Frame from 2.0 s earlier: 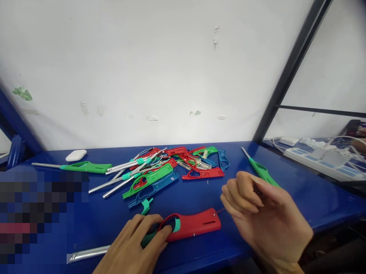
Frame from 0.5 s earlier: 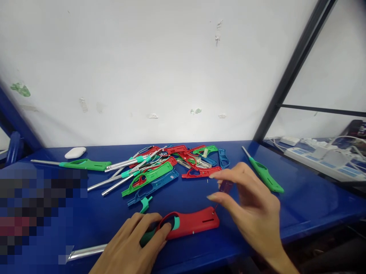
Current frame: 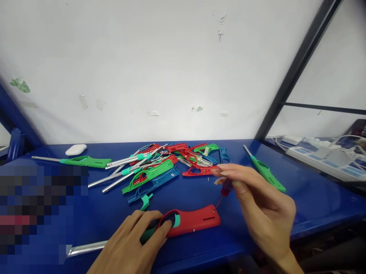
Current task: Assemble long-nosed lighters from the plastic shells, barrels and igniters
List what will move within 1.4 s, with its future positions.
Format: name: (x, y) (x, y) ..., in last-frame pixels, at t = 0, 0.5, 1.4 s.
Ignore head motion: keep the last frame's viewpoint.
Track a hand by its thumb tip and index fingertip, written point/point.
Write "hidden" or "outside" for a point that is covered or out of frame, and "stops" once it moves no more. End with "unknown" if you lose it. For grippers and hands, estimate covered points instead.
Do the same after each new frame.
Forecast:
small purple-handled screwdriver: (225, 191) (225, 198) (225, 199)
right hand: (231, 180)/(222, 176) (226, 187)/(226, 179) (227, 189)/(226, 184)

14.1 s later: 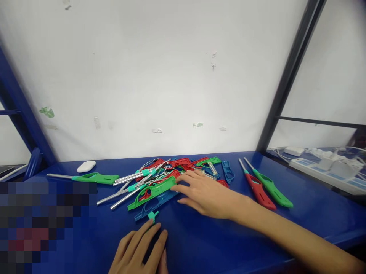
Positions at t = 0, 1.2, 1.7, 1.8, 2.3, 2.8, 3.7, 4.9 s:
blue plastic lighter shell half: (158, 203) (164, 208) (164, 208) (164, 208) (164, 208) (164, 208) (164, 208) (171, 210)
metal barrel with teal collar and wired igniter: (128, 190) (129, 182) (157, 219) (159, 222) (159, 218) (160, 222) (157, 223) (146, 221)
right hand: (180, 201)/(174, 193) (146, 179)/(145, 171) (175, 203)/(170, 205) (173, 214)/(168, 214) (174, 204)/(171, 207) (172, 212)/(168, 211) (175, 230)/(156, 211) (174, 226)/(173, 205)

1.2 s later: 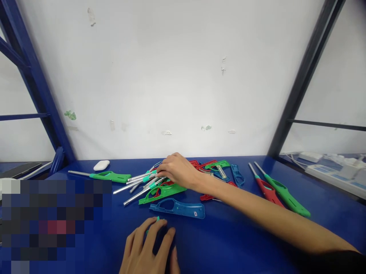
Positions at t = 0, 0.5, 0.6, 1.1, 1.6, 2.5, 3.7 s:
metal barrel with teal collar and wired igniter: (142, 181) (173, 216) (174, 219) (173, 216) (175, 219) (172, 220) (161, 218)
right hand: (157, 179)/(156, 171) (187, 203)/(182, 205) (186, 213)/(180, 213) (186, 204)/(183, 207) (184, 212)/(180, 211) (188, 228)/(170, 209) (185, 227)/(183, 205)

